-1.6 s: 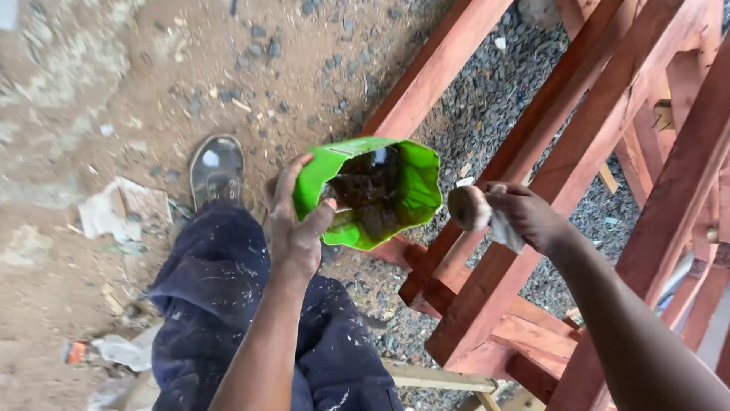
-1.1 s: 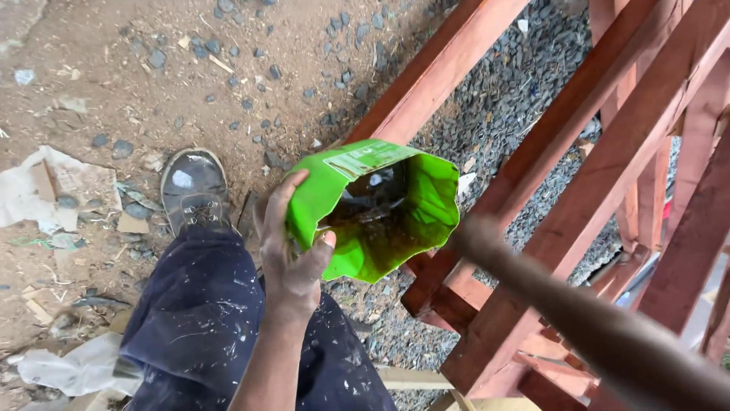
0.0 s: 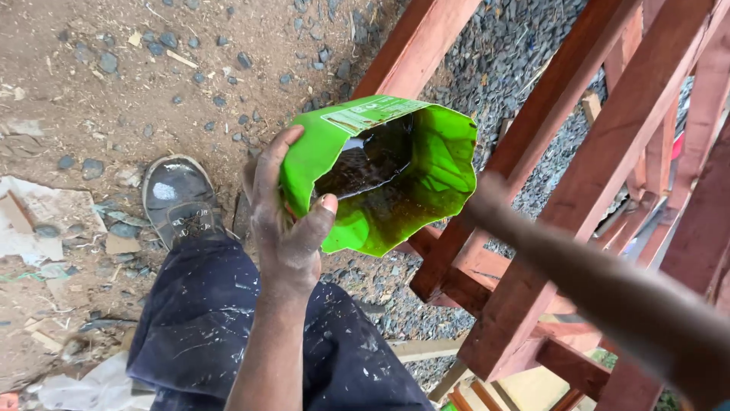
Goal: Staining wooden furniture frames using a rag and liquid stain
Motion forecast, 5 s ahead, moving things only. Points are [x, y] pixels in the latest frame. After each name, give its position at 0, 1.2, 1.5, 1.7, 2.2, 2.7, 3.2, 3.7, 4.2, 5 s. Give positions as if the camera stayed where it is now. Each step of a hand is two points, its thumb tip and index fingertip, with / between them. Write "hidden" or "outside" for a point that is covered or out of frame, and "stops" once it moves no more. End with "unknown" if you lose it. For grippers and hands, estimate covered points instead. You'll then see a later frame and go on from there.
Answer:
green cut plastic container: [379, 175] [392, 167] [389, 178] [392, 179] [390, 186] [386, 199] [388, 195] [388, 198] [388, 200] [374, 189]
stained white rag: hidden hidden hidden hidden hidden hidden [374, 317] [442, 219] [395, 181] [415, 230]
left hand: [331, 201]/[287, 125] [347, 197]/[313, 128] [344, 204]/[309, 136] [348, 203]/[315, 133] [348, 211]/[313, 138] [346, 222]/[319, 147] [349, 222]/[319, 142] [349, 217]/[323, 142] [359, 215]/[325, 133] [359, 189]/[320, 128]
right hand: [480, 184]/[487, 189] [442, 147]/[434, 153] [428, 174]/[426, 180] [426, 185]/[428, 191] [417, 261]/[429, 266] [485, 190]/[502, 176] [379, 298]/[382, 297] [443, 252]/[455, 195] [410, 214]/[406, 175] [433, 228]/[411, 206]

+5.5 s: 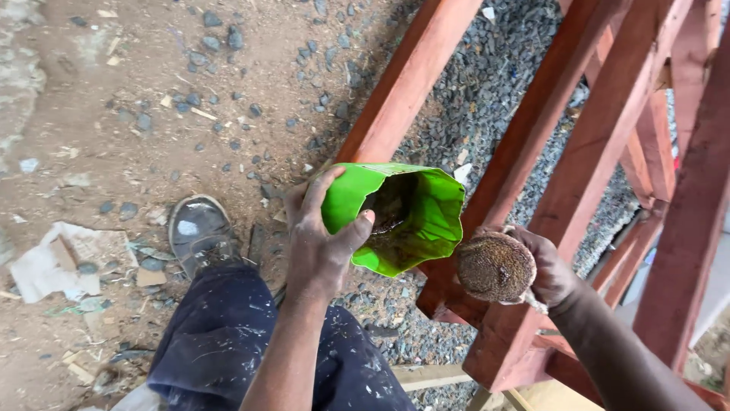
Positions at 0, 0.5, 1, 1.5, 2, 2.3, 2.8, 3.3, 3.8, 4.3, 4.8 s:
green cut plastic container: [394, 216] [409, 228] [405, 233] [409, 247] [404, 270] [410, 327] [454, 358] [538, 378] [570, 367] [560, 334] [573, 290]
stained white rag: [496, 267] hidden hidden hidden hidden [542, 189] [511, 370] [471, 300] [587, 374] [564, 361] [596, 333]
left hand: [373, 215]/[339, 164] [391, 224]/[360, 174] [382, 229]/[353, 178] [383, 248]/[365, 196] [376, 284]/[338, 218] [377, 357]/[332, 266] [440, 386]/[376, 279] [533, 404]/[463, 281] [621, 365]/[503, 254] [624, 321]/[511, 239] [654, 279]/[523, 202]
right hand: [495, 240]/[479, 237] [471, 364]/[478, 361] [488, 302]/[492, 312] [478, 359]/[471, 357] [443, 404]/[436, 398] [550, 188]/[557, 184] [510, 404]/[509, 346] [482, 340]/[477, 292] [602, 358]/[582, 353] [564, 344]/[536, 336] [573, 304]/[564, 313]

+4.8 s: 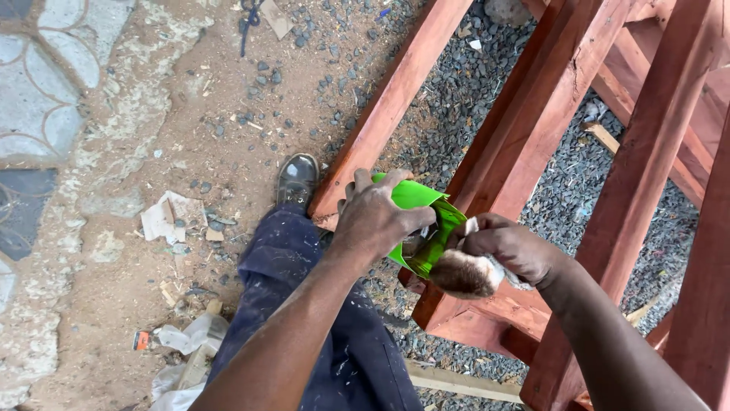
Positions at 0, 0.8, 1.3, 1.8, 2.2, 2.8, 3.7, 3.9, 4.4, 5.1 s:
green cut plastic container: [420, 223] [409, 174] [364, 148] [369, 149] [376, 158] [378, 151] [360, 162] [363, 169] [379, 206] [378, 215]
stained white rag: [470, 272] [443, 251] [500, 168] [546, 100] [579, 51] [554, 76] [518, 111] [441, 270] [494, 200] [424, 329]
left hand: [441, 207]/[406, 174] [410, 152]/[388, 128] [336, 135]/[324, 114] [340, 142]/[328, 117] [342, 156]/[334, 125] [341, 152]/[334, 123] [323, 164]/[319, 130] [325, 170]/[321, 135] [338, 205]/[334, 169] [338, 209]/[331, 169]
right hand: [456, 251]/[448, 256] [441, 243]/[426, 232] [470, 204]/[480, 199] [481, 216]/[481, 228] [583, 46]/[579, 44] [495, 208]/[488, 201] [529, 101]/[536, 108] [426, 258]/[442, 258] [488, 209]/[503, 212] [434, 352]/[430, 331]

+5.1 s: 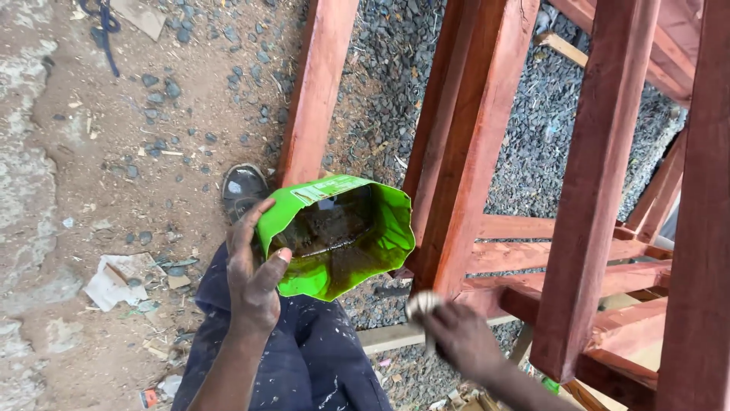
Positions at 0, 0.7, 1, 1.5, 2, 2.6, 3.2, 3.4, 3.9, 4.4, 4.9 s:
green cut plastic container: [334, 235] [314, 272] [392, 372] outside hidden hidden hidden hidden hidden hidden hidden
stained white rag: [423, 309] [399, 321] outside outside hidden hidden hidden hidden hidden hidden hidden
left hand: [284, 250]/[262, 196] [253, 301]/[230, 229] [318, 402]/[301, 288] unknown
right hand: [439, 329]/[429, 311] [409, 321]/[408, 312] outside/[501, 399] outside unknown

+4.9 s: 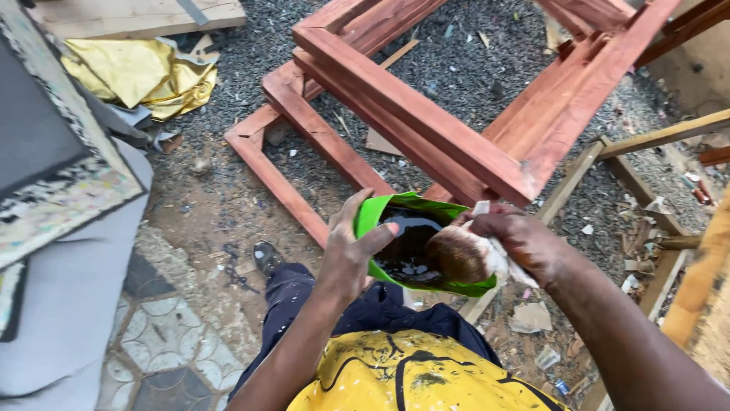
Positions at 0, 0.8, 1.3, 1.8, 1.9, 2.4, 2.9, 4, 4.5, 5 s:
green cut plastic container: [422, 243] [250, 141] [225, 113] [255, 97] [258, 110] [266, 177] [267, 195] [259, 180] [252, 177] [252, 182]
stained white rag: [468, 255] [277, 149] [245, 119] [291, 69] [304, 69] [316, 112] hidden hidden hidden [261, 87]
left hand: [403, 231]/[373, 189] [223, 108]/[229, 103] [190, 81]/[189, 85] [228, 98]/[214, 100] [233, 115]/[220, 120] [247, 194]/[239, 192] [252, 212]/[244, 213] [245, 196]/[236, 199] [238, 190]/[231, 196] [236, 195]/[229, 201]
right hand: [469, 237]/[455, 227] [269, 137]/[277, 149] [227, 111]/[248, 113] [280, 67]/[279, 76] [294, 56]/[287, 72] [310, 102]/[312, 108] [337, 161]/[339, 162] [361, 189]/[360, 187] [300, 133]/[306, 132] [264, 86]/[259, 83]

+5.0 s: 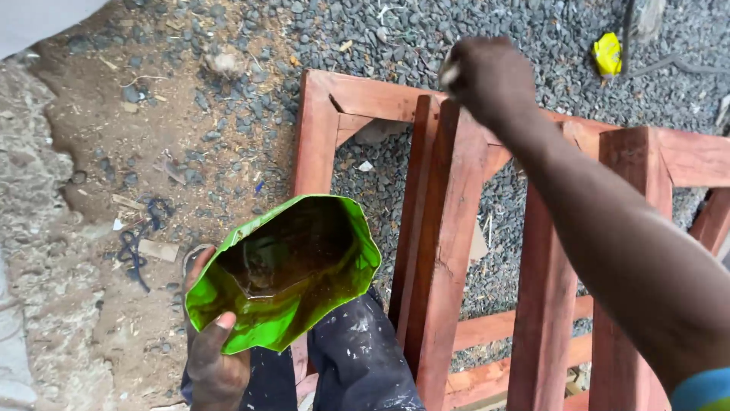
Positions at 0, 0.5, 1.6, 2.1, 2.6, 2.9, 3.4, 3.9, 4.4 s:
green cut plastic container: [283, 274] [291, 278] [276, 240] [292, 238] [300, 258] [319, 274] [353, 294] [359, 292] [382, 273]
stained white rag: [449, 74] [406, 276] hidden hidden [405, 317] [438, 306] [372, 261] [382, 280] [414, 281]
left hand: [229, 319]/[211, 247] [232, 319]/[220, 247] [222, 278]/[195, 220] [235, 278]/[215, 214] [244, 302]/[226, 229] [259, 307]/[241, 232] [309, 314]/[295, 236] [324, 307]/[304, 231] [370, 270]/[345, 202]
right hand: [455, 81]/[453, 66] [427, 274]/[409, 259] [391, 84]/[408, 94] [382, 252]/[384, 249] [418, 331]/[407, 319] [440, 316]/[441, 293] [391, 296]/[376, 249] [394, 287]/[383, 254] [421, 296]/[416, 265]

